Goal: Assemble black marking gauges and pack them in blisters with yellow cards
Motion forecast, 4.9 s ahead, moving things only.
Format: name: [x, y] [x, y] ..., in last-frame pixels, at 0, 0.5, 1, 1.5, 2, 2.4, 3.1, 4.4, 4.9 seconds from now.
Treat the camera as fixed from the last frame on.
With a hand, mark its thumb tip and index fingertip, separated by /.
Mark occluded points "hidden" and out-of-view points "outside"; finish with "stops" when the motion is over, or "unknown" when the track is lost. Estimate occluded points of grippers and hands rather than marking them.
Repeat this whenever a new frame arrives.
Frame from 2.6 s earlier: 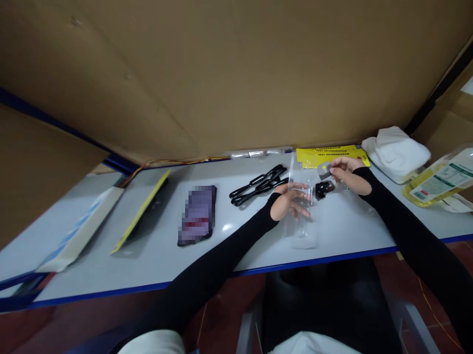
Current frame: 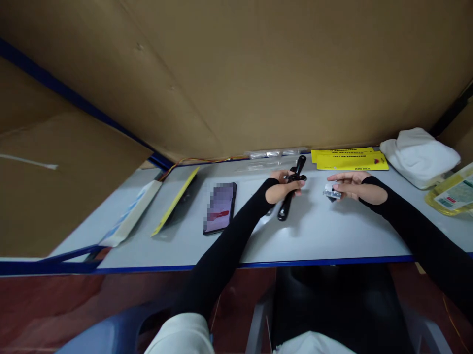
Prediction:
black two-handled gauge body: [292, 188] [319, 197] [319, 195] [321, 194] [314, 192] [312, 191] [300, 182] [309, 189] [309, 190]
flat steel blade: [332, 188] [325, 190] [320, 190] [319, 191] [314, 188] [315, 190] [302, 182] [311, 188] [312, 190]
small black clamp cap: [334, 189] [334, 189] [334, 189] [334, 189] [334, 189] [334, 189] [334, 189] [333, 188] [333, 180]
left hand: [307, 182]/[297, 180] [321, 191]/[313, 187] [325, 194]/[315, 184] [325, 193]/[316, 184] [322, 189]/[311, 185] [319, 188]/[308, 186] [305, 174]/[291, 178] [312, 182]/[300, 183] [314, 183]/[301, 184]
right hand: [330, 189]/[328, 180] [321, 194]/[330, 184] [319, 190]/[325, 182] [316, 194]/[320, 190] [316, 197]/[310, 189] [315, 197]/[307, 190] [346, 171]/[344, 169] [334, 193]/[331, 186] [332, 177]/[334, 181]

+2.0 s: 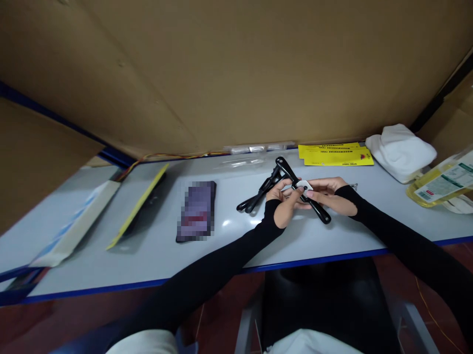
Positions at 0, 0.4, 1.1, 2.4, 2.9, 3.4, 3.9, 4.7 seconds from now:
black two-handled gauge body: [303, 190] [301, 189] [288, 180] [297, 187] [297, 188] [301, 190] [299, 186] [301, 189]
flat steel blade: [303, 186] [303, 187] [290, 180] [300, 186] [300, 188] [304, 190] hidden hidden
small black clamp cap: hidden hidden [321, 186] [322, 185] [322, 176] [314, 183] [304, 186] [305, 192]
left hand: [311, 187]/[299, 182] [308, 185]/[297, 183] [293, 171]/[278, 176] [301, 179]/[287, 180] [302, 180]/[289, 181] [307, 183]/[295, 183] [303, 180]/[293, 184] [307, 183]/[295, 182]
right hand: [305, 195]/[298, 186] [304, 195]/[296, 187] [335, 167]/[332, 165] [323, 189]/[319, 182] [320, 173]/[323, 177] [314, 182]/[313, 176] [304, 187]/[309, 186] [305, 187]/[302, 183]

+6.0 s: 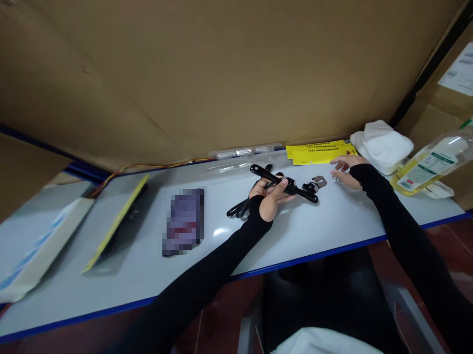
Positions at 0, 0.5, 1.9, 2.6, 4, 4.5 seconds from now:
black two-handled gauge body: [285, 184] [289, 189] stops
small black clamp cap: [290, 187] [293, 190] stops
small metal screw: [335, 180] [334, 178] [305, 187] [301, 190] [310, 182] [310, 180]
left hand: [291, 179]/[279, 179] [294, 182]/[283, 183] stops
right hand: [329, 174]/[328, 167] [336, 181]/[334, 178] [308, 188]/[311, 189] [299, 195]/[305, 191] [316, 193]/[310, 181] [305, 181]/[312, 177]

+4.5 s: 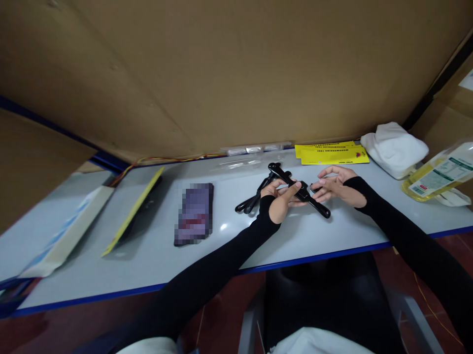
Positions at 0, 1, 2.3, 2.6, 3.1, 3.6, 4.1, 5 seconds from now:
small metal screw: [319, 180] [319, 174] [306, 187] [305, 189] [307, 190] [305, 187] stops
right hand: [314, 181]/[321, 177] [318, 173]/[322, 173] [308, 190]/[306, 194] [308, 191]/[304, 196] [306, 194]/[311, 198] [303, 197]/[303, 192] [303, 200]/[305, 183] [304, 200]/[303, 186]

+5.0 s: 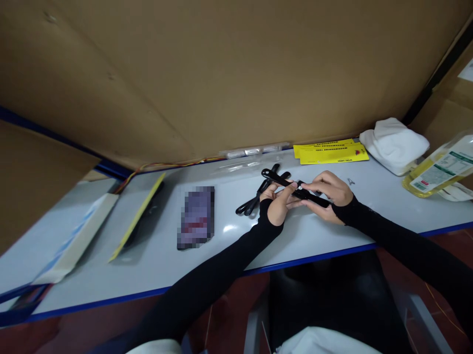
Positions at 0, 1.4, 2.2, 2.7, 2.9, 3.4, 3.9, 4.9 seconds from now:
left hand: [301, 183]/[290, 182] [299, 180]/[292, 184] [299, 180]/[291, 184] [300, 181]/[291, 185] [302, 183]/[293, 185] [301, 182]/[293, 185] [302, 183]/[294, 187] [306, 185]/[297, 190]
right hand: [303, 200]/[302, 186] [309, 197]/[300, 182] [308, 199]/[302, 198] [308, 198]/[301, 195] [308, 198]/[297, 197] [308, 195]/[302, 194] [310, 192]/[303, 193] [311, 192]/[308, 193]

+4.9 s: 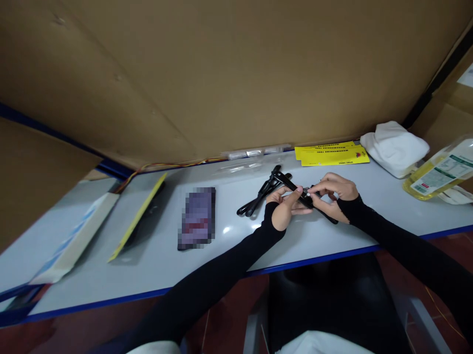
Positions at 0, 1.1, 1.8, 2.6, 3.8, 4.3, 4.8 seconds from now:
clear plastic blister: [251, 167] [251, 167] [251, 167] [251, 167] [294, 180] [296, 188] [298, 207]
black two-handled gauge body: [305, 197] [304, 196] [305, 193] [276, 189] [307, 177] [310, 180] [303, 198]
small black clamp cap: [306, 198] [305, 197] [309, 193] [278, 185] [308, 177] [311, 180] [303, 198]
small metal screw: [307, 192] [306, 192] hidden hidden [308, 177] hidden hidden
left hand: [308, 186]/[299, 192] [306, 185]/[298, 189] [312, 188]/[300, 194] [279, 168]/[281, 171] [302, 188]/[307, 186] [303, 192]/[300, 177] [296, 209]/[302, 184]
right hand: [313, 193]/[309, 195] [312, 193]/[309, 194] [307, 193]/[317, 201] [299, 206]/[306, 198] [319, 180]/[321, 181] [319, 184]/[324, 186] [310, 203]/[314, 198]

